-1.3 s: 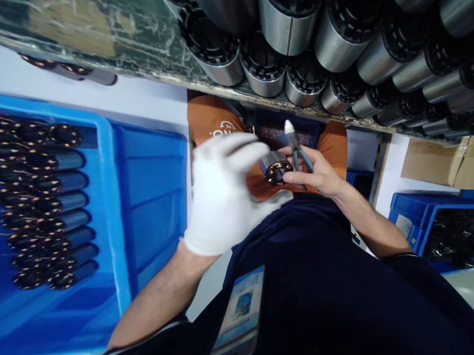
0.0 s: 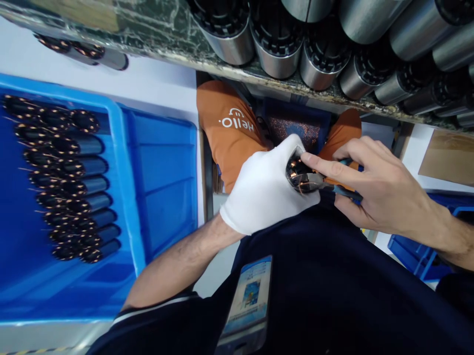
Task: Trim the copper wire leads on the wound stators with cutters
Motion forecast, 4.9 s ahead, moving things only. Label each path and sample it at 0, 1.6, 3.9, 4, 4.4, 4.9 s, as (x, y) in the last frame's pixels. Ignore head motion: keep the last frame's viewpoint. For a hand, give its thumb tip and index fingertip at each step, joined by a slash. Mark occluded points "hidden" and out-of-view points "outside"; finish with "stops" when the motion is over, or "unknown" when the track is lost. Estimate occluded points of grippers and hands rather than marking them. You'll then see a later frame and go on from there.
teal-handled wire cutters: (330, 185) (325, 152) (311, 168) (314, 167) (324, 181) (314, 174)
copper-wound stator: (302, 173) (305, 182) hidden hidden (91, 140) (91, 140)
copper-wound stator: hidden hidden hidden hidden (258, 186) (257, 176)
left hand: (305, 185)/(299, 169) (306, 199)/(305, 169) unknown
right hand: (339, 185)/(305, 156) (312, 202)/(301, 174) (320, 195)/(300, 166) (321, 193)/(302, 164) (321, 200)/(296, 155) (303, 178)/(286, 154)

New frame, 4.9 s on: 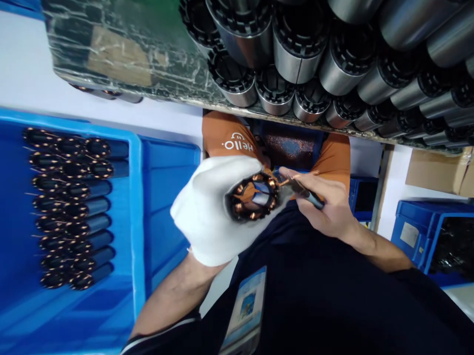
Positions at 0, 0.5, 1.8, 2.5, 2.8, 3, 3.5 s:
teal-handled wire cutters: (304, 192) (292, 165) (335, 205) (335, 198) (329, 195) (326, 169) (301, 174)
copper-wound stator: (253, 196) (281, 190) (302, 198) (315, 199) (306, 200) (312, 192) (51, 204)
left hand: (285, 192)/(264, 167) (297, 210)/(284, 185) (310, 210)/(301, 199) (323, 207)/(319, 199) (320, 198)/(316, 209) (313, 226)/(314, 191) (118, 212)/(86, 212)
right hand: (295, 196)/(279, 176) (285, 193)/(285, 184) (340, 202)/(306, 187) (342, 196)/(312, 177) (313, 220)/(305, 185) (315, 212)/(315, 196) (301, 190)/(285, 194)

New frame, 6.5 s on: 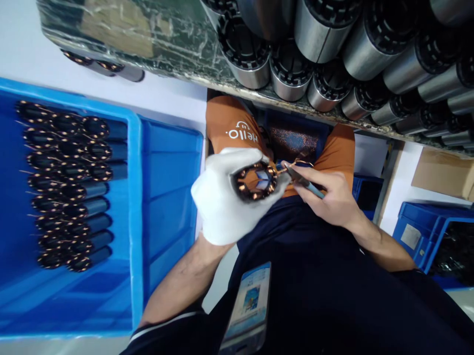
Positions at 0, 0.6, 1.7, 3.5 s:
teal-handled wire cutters: (302, 180) (332, 159) (339, 200) (326, 165)
copper-wound stator: hidden (304, 177) (303, 188) (309, 187)
right hand: (295, 188)/(282, 168) (301, 205)/(301, 166) (349, 203)/(314, 178) (311, 207)/(304, 182)

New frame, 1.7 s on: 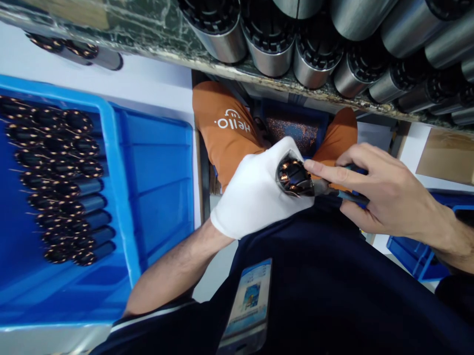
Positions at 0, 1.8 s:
teal-handled wire cutters: (335, 188) (320, 150)
left hand: (305, 188)/(296, 173) (306, 194)/(304, 165)
right hand: (346, 192)/(305, 165) (304, 197)/(298, 171)

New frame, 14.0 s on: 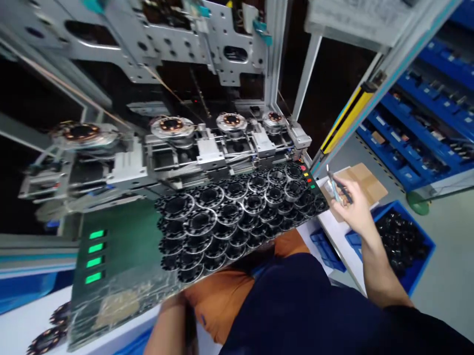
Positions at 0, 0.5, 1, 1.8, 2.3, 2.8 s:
teal-handled wire cutters: (337, 187) (321, 205) stops
copper-wound stator: (81, 132) (81, 132) (79, 132) hidden hidden (103, 276)
copper-wound stator: (172, 124) (172, 124) (172, 124) (162, 125) (84, 147) (119, 244)
right hand: (332, 200)/(332, 178) (310, 216)/(313, 199) (203, 130)/(196, 124) (191, 138)/(190, 140) (102, 169)/(135, 157) (117, 192)/(103, 194)

